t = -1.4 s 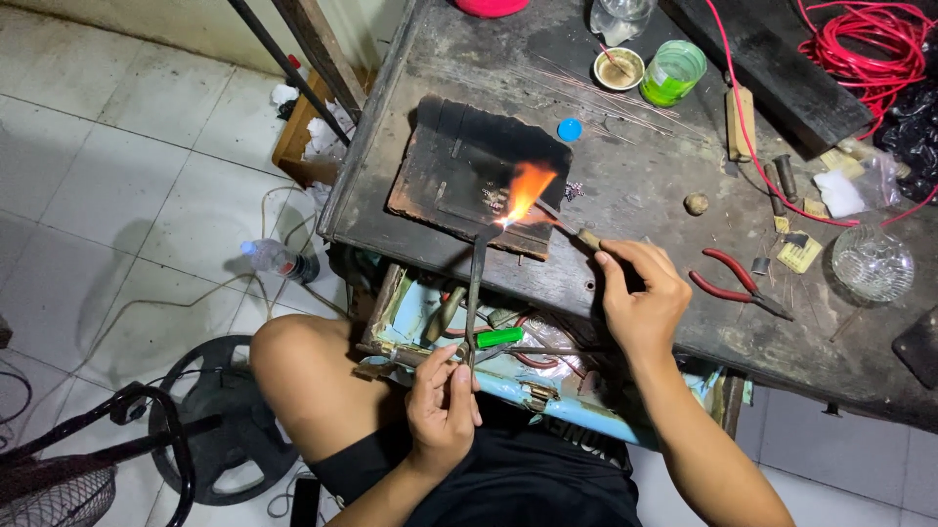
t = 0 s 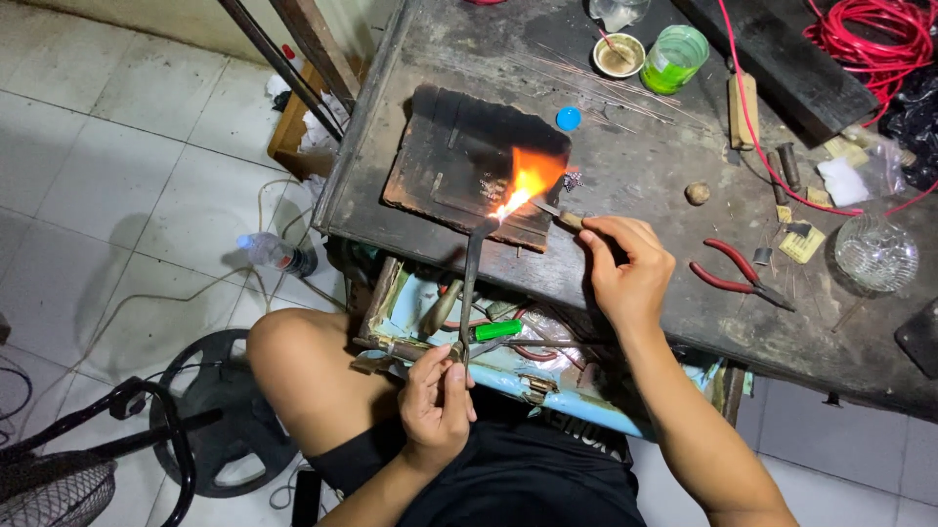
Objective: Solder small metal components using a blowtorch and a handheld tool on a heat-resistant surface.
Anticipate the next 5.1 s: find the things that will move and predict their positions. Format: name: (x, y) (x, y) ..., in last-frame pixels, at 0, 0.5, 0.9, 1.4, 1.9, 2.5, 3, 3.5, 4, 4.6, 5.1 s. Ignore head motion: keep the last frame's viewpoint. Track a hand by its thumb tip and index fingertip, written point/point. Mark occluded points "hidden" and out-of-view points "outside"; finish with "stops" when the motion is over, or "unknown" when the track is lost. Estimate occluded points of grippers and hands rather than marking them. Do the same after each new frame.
left hand: (458, 371)/(449, 348) (460, 369)/(454, 344) (460, 370)/(454, 343) (462, 369)/(455, 346) (460, 369)/(454, 343) (462, 367)/(455, 339) (463, 364)/(459, 340) (465, 364)/(460, 337) (465, 363)/(460, 336) (466, 361)/(460, 335) (461, 354)/(455, 328)

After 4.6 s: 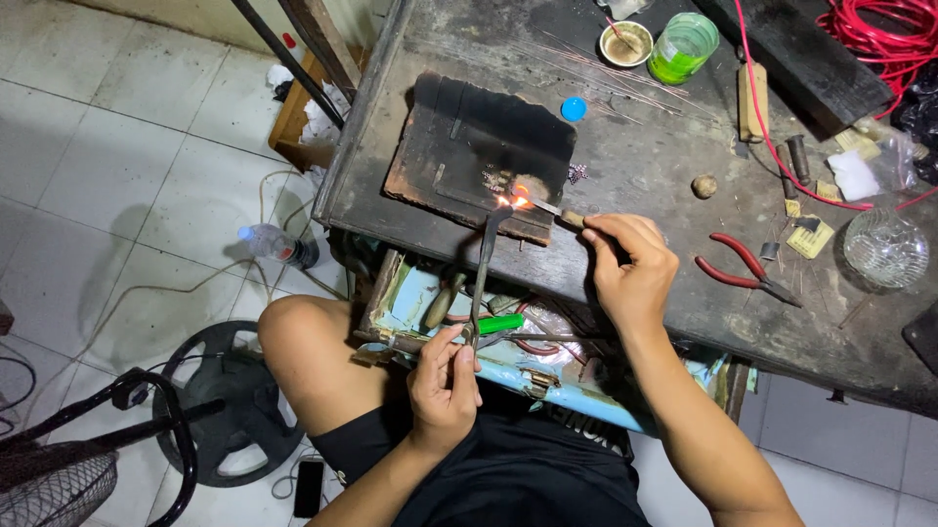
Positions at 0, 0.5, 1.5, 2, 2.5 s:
metal blowtorch: (479, 280) (475, 270) (425, 245) stops
left hand: (466, 355)/(461, 329) (461, 348)/(455, 322) (429, 319)/(416, 297) stops

